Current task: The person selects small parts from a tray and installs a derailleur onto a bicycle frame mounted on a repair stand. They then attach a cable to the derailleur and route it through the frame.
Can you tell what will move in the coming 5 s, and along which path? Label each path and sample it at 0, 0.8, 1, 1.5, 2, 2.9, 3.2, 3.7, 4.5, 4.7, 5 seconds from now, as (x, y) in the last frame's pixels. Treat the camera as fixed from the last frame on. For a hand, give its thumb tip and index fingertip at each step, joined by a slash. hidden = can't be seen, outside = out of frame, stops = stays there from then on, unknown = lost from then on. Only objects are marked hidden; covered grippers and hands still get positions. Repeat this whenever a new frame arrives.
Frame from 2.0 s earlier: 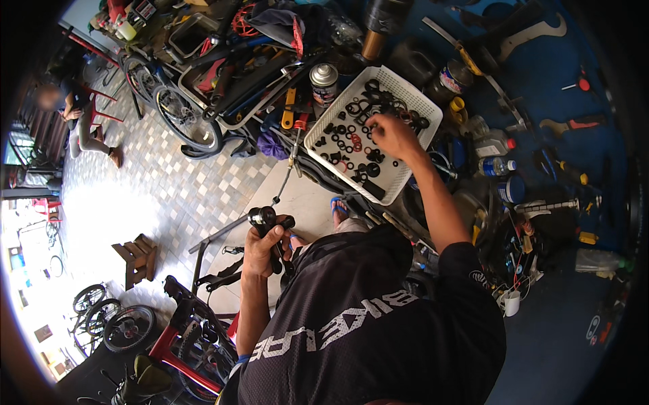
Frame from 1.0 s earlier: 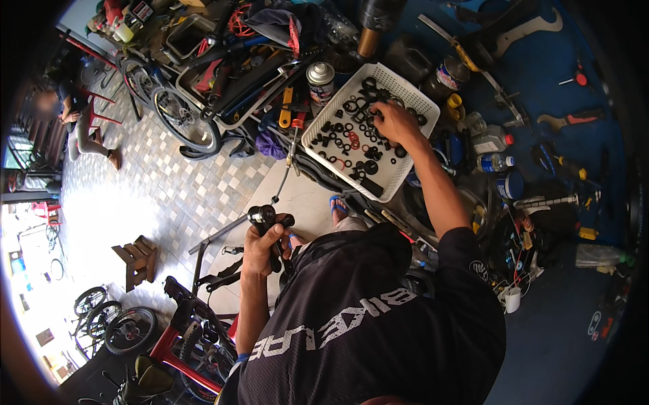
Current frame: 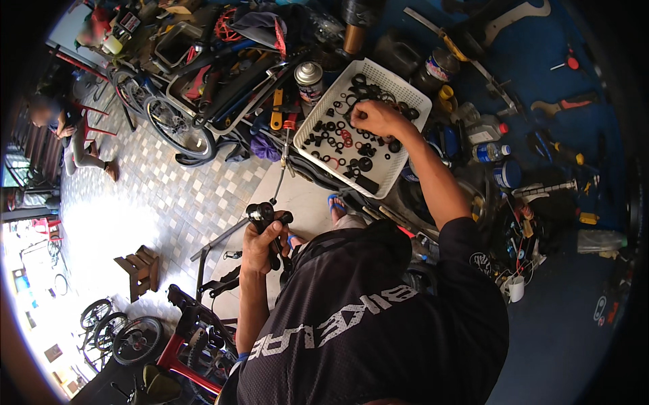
right hand: (354, 124)/(356, 120) (357, 149)/(357, 141) (352, 148)/(356, 143) (354, 151)/(353, 143) (342, 124)/(342, 118) (348, 134)/(346, 124) (342, 133)/(339, 124) (334, 128)/(338, 122) (392, 90)/(384, 99) (406, 87)/(396, 99) (399, 103)/(389, 91)

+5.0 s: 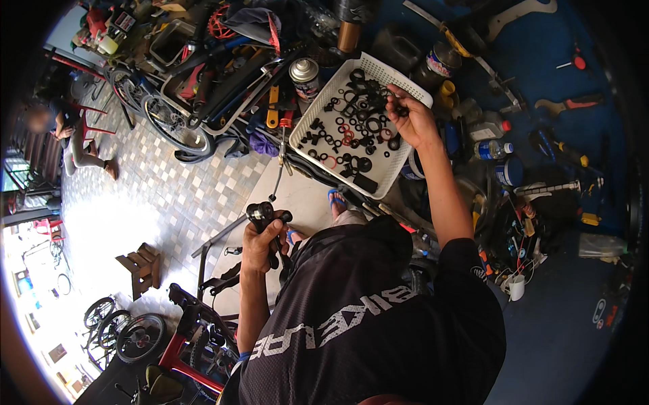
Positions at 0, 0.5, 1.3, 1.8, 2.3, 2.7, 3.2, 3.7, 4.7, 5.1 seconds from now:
left hand: (278, 220)/(282, 213) (282, 219)/(285, 212) (282, 221)/(286, 214) (285, 219)/(289, 214) (291, 216)/(294, 211) (288, 216)/(291, 212) (282, 220)/(286, 216) (285, 220)/(288, 215) stops
right hand: (400, 99)/(389, 87) (398, 107)/(389, 83) (391, 93)/(381, 81) (388, 92)/(379, 94) (358, 124)/(354, 116) (333, 163)/(320, 156) (351, 175)/(342, 164) (347, 141)/(342, 131) (372, 155)/(366, 153) (360, 162)/(354, 149)

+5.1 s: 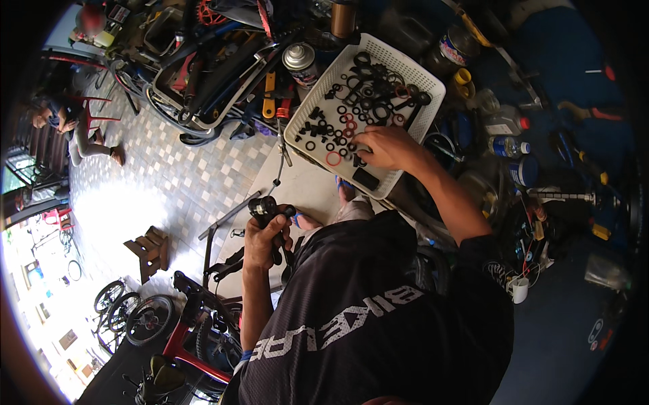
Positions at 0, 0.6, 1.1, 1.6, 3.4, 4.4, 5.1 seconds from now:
black suspension rocker link: (268, 217) (268, 216) (269, 217) (267, 218) (247, 234) (249, 239) (245, 241)
left hand: (282, 216)/(287, 209) (281, 217)/(286, 210) (283, 218)/(287, 209) (279, 219)/(284, 211) (257, 233)/(265, 223) (261, 239)/(266, 226) (255, 244)/(263, 228)
right hand: (363, 154)/(357, 140) (347, 160)/(337, 148) (396, 100)/(392, 96) (393, 115)/(388, 107) (353, 118)/(351, 119) (355, 109)/(362, 112) (356, 120)/(363, 119)

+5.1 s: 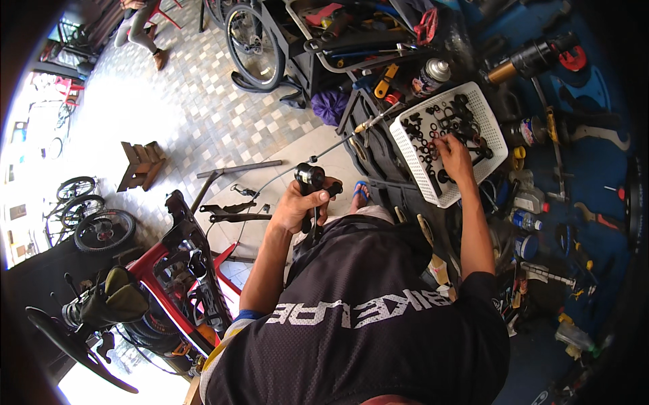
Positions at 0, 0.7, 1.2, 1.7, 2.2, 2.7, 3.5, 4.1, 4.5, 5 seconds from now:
black suspension rocker link: (311, 186) (312, 183) (280, 188) (217, 214) (201, 204) (195, 198) (166, 208) (125, 157) (113, 138) (125, 147)
small black pivot bolt: hidden (454, 154) (361, 153) (229, 174) (199, 150) hidden hidden (130, 119) (119, 105) hidden
left hand: (326, 193)/(333, 183) (324, 190)/(333, 181) (295, 196)/(302, 181) (227, 210)/(227, 198) (206, 191)/(208, 191) (194, 182)/(196, 184) (161, 199)/(164, 191) (119, 153)/(125, 149) (110, 130)/(112, 134) (120, 143)/(122, 146)
right hand: (437, 140)/(439, 143) (459, 138)/(449, 136) (359, 136)/(348, 140) (217, 165)/(216, 171) (184, 149)/(193, 155) (170, 166)/(181, 166) (139, 186)/(147, 189) (133, 120)/(131, 129) (119, 107)/(120, 113) (119, 140)/(122, 142)

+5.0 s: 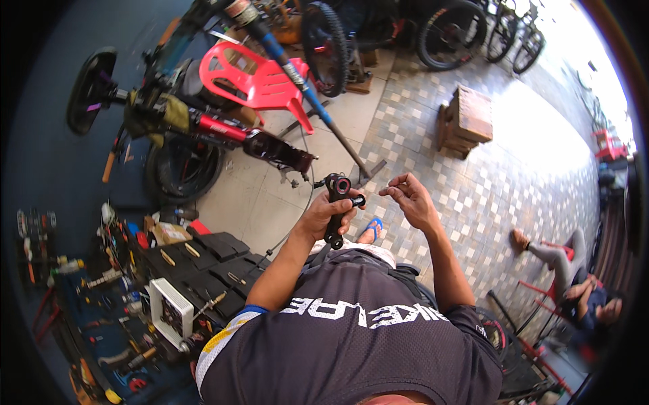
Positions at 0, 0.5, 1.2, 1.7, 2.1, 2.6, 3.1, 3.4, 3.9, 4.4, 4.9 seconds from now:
black suspension rocker link: (338, 200) (273, 223) (294, 209) (294, 204) (281, 174) (285, 180) (285, 189) (289, 194) (260, 205) (231, 200) (257, 209)
small black pivot bolt: hidden hidden (308, 197) (360, 181) (383, 197) (382, 196) (372, 206) (367, 204) (366, 204) (363, 197) (383, 170)
dark bicycle rear swingarm: (290, 176) (290, 176) (290, 176) (290, 176) (290, 176) (302, 179) (294, 193) (293, 191) (256, 207) (205, 221) (256, 209)
left hand: (346, 202)/(358, 194) (277, 219)/(286, 209) (294, 202)/(302, 192) (299, 192)/(298, 196) (287, 178)/(280, 171) (293, 181)/(289, 178) (293, 196)/(288, 192) (299, 196)/(294, 196) (262, 212)/(255, 202) (223, 210)/(225, 206) (258, 221)/(254, 221)
right hand: (389, 189)/(390, 186) (294, 192)/(296, 189) (303, 212)/(300, 199) (358, 186)/(363, 184) (380, 202)/(387, 201) (379, 201)/(387, 200) (370, 209)/(375, 208) (365, 209)/(372, 207) (364, 209)/(371, 207) (362, 203)/(367, 200) (382, 175)/(385, 173)

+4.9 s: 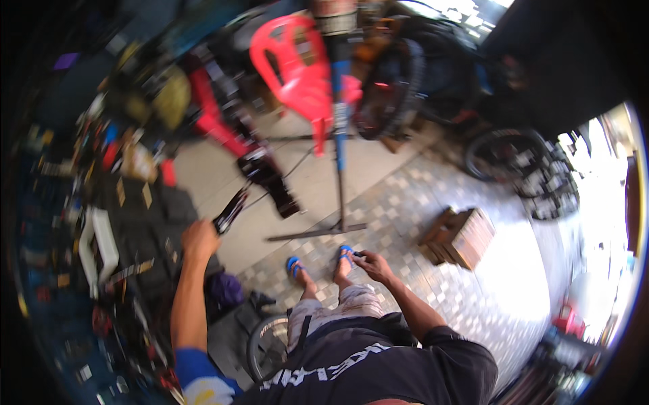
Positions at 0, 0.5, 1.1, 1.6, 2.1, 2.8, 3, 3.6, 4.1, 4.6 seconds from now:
black suspension rocker link: (220, 219) (240, 239) (234, 238) (238, 240) (224, 242) (226, 241) (243, 248) (272, 247) (281, 251) (273, 263)
dark bicycle rear swingarm: (218, 225) (259, 265) (253, 268) (252, 257) (241, 268) (227, 281) (249, 287) (303, 275) (291, 261) (276, 253)
left hand: (213, 236)/(210, 233) (248, 251)/(237, 246) (246, 251)/(236, 244) (251, 252)/(251, 247) (235, 250)/(240, 245) (235, 249)/(244, 245) (254, 250)/(260, 248) (280, 240)/(284, 236) (288, 241)/(291, 240) (273, 248)/(284, 249)
right hand: (354, 259)/(358, 256) (364, 253)/(363, 256) (283, 248)/(277, 257) (269, 257)/(262, 262) (270, 263)/(264, 268) (281, 262)/(277, 269) (304, 255)/(300, 262) (326, 226)/(329, 230) (335, 223)/(336, 229) (325, 209)/(328, 215)

